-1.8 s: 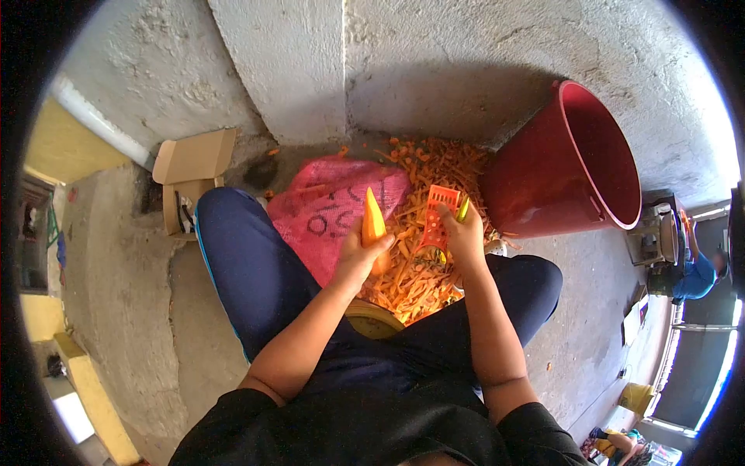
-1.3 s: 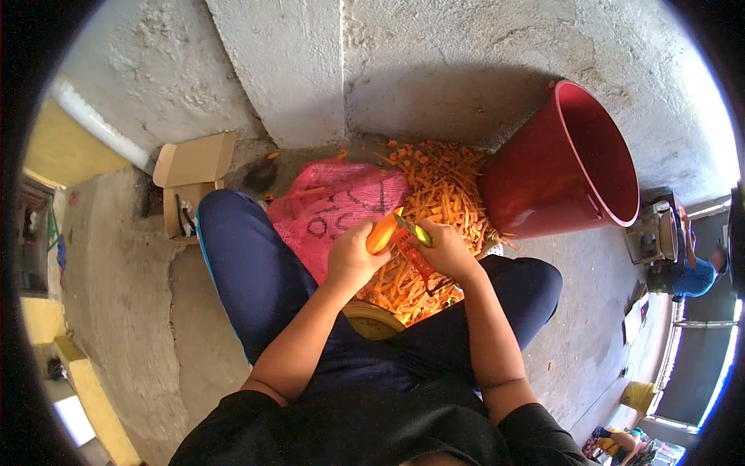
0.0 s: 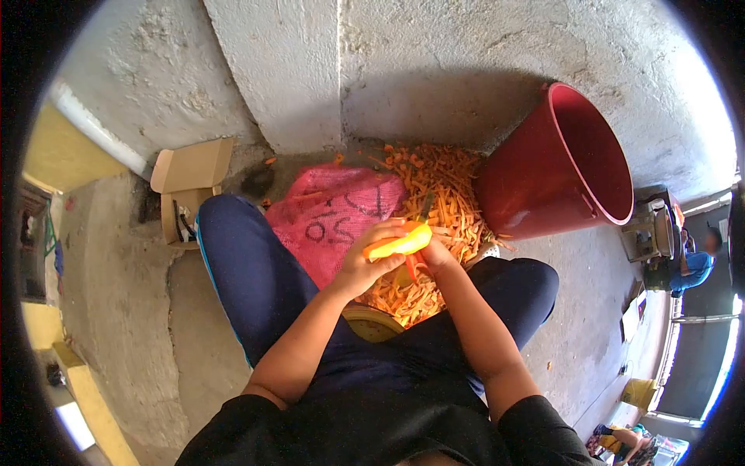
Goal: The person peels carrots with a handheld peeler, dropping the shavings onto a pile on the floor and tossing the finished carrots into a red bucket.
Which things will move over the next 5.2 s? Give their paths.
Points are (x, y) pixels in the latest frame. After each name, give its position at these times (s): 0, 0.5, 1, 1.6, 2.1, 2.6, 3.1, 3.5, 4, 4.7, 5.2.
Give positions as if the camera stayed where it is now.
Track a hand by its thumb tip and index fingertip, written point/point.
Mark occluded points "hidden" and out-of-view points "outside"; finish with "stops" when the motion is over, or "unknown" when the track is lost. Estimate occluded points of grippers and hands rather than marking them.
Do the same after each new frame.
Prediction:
peeled carrot: (399, 243) (394, 251) (385, 240) (390, 243) (395, 253) (396, 252) (401, 254) (401, 259) (398, 261) (396, 271) (624, 129)
orange plastic peeler: (412, 266) (408, 237) (417, 275) (418, 276) (421, 282) (420, 280) (439, 240) (454, 208) (426, 220) (467, 236) (470, 236)
small green-handled knife: (423, 217) (426, 229) (413, 247) (417, 251) (419, 253) (419, 251) (452, 227) (478, 207) (450, 214) (478, 213) (473, 211)
left hand: (404, 258)/(404, 234) (400, 273)/(390, 239) (393, 257)/(379, 230) (396, 258)/(385, 235) (397, 266)/(389, 240) (397, 269)/(391, 238) (403, 273)/(396, 239) (402, 279)/(395, 246) (401, 280)/(395, 254) (385, 291)/(386, 265) (605, 146)/(607, 120)
right hand: (410, 227)/(394, 227) (409, 232)/(408, 232) (409, 255)/(411, 248) (411, 254)/(417, 250) (414, 259)/(416, 255) (412, 257)/(415, 253) (404, 248)/(409, 247) (456, 201)/(463, 202) (433, 212)/(443, 210) (473, 222)/(476, 219) (434, 257)/(431, 256)

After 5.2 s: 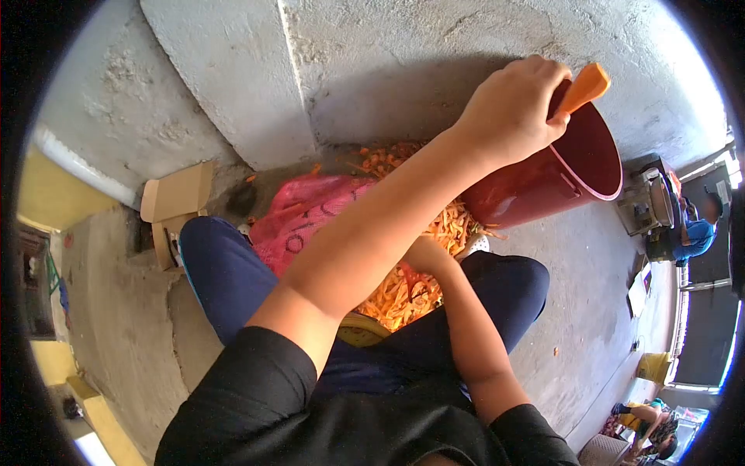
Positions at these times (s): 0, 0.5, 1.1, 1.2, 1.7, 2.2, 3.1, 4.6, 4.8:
orange plastic peeler: (442, 233) (443, 233) (416, 200) (414, 197) (412, 195) (410, 195) (407, 195) (404, 193) (411, 195)
small green-handled knife: (442, 206) (434, 205) (411, 181) (409, 179) stops
pink mesh sack: (310, 213) (310, 213) (314, 223) (315, 223) (320, 206) (314, 209) (314, 221) (315, 229) (314, 220)
left hand: (560, 115)/(558, 85) (279, 252)/(278, 251) (332, 267)/(332, 270) (339, 266)/(340, 270) (313, 207)/(312, 209) (267, 222)/(265, 223) (311, 255)/(298, 252) (299, 252)/(295, 249) (296, 233)/(293, 230)
right hand: (409, 257)/(407, 256) (436, 215)/(438, 207) (411, 190)/(416, 184) (409, 189)/(414, 182) (406, 187)/(412, 179) unknown

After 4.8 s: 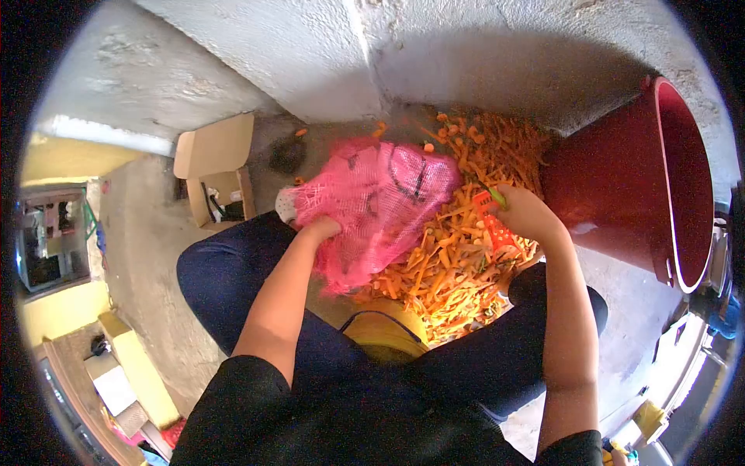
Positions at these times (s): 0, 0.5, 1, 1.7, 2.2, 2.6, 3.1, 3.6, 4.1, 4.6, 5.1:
unpeeled carrot: hidden (278, 222) (321, 353) (405, 331) (417, 336) (428, 339) (416, 344) (426, 331) (424, 348) (414, 346) (434, 346)
orange plastic peeler: (497, 225) (508, 245) (507, 270) (483, 307) (431, 333) (535, 258) (428, 340) (501, 290) (493, 293) (426, 346) (552, 261)
small green-handled knife: (496, 195) (511, 215) (517, 243) (542, 300) (474, 332) (572, 263) (470, 340) (552, 294) (534, 295) (470, 349) (592, 269)
pink mesh sack: (370, 209) (360, 235) (349, 254) stops
left hand: (345, 223)/(342, 215) (292, 243)/(275, 229) (335, 357)/(340, 339) (404, 308)/(433, 314) (420, 288)/(446, 295) (426, 319)/(444, 338) (420, 299)/(443, 307) (425, 314)/(447, 326) (427, 327)/(447, 339) (420, 305)/(443, 315) (428, 335)/(446, 345)
right hand: (493, 212)/(498, 196) (506, 231)/(511, 217) (505, 262)/(508, 249) (508, 288)/(502, 283) (444, 319)/(458, 309) (554, 246)/(561, 248) (443, 324)/(458, 316) (521, 280)/(526, 280) (510, 278)/(523, 281) (441, 333)/(455, 328) (571, 250)/(574, 254)

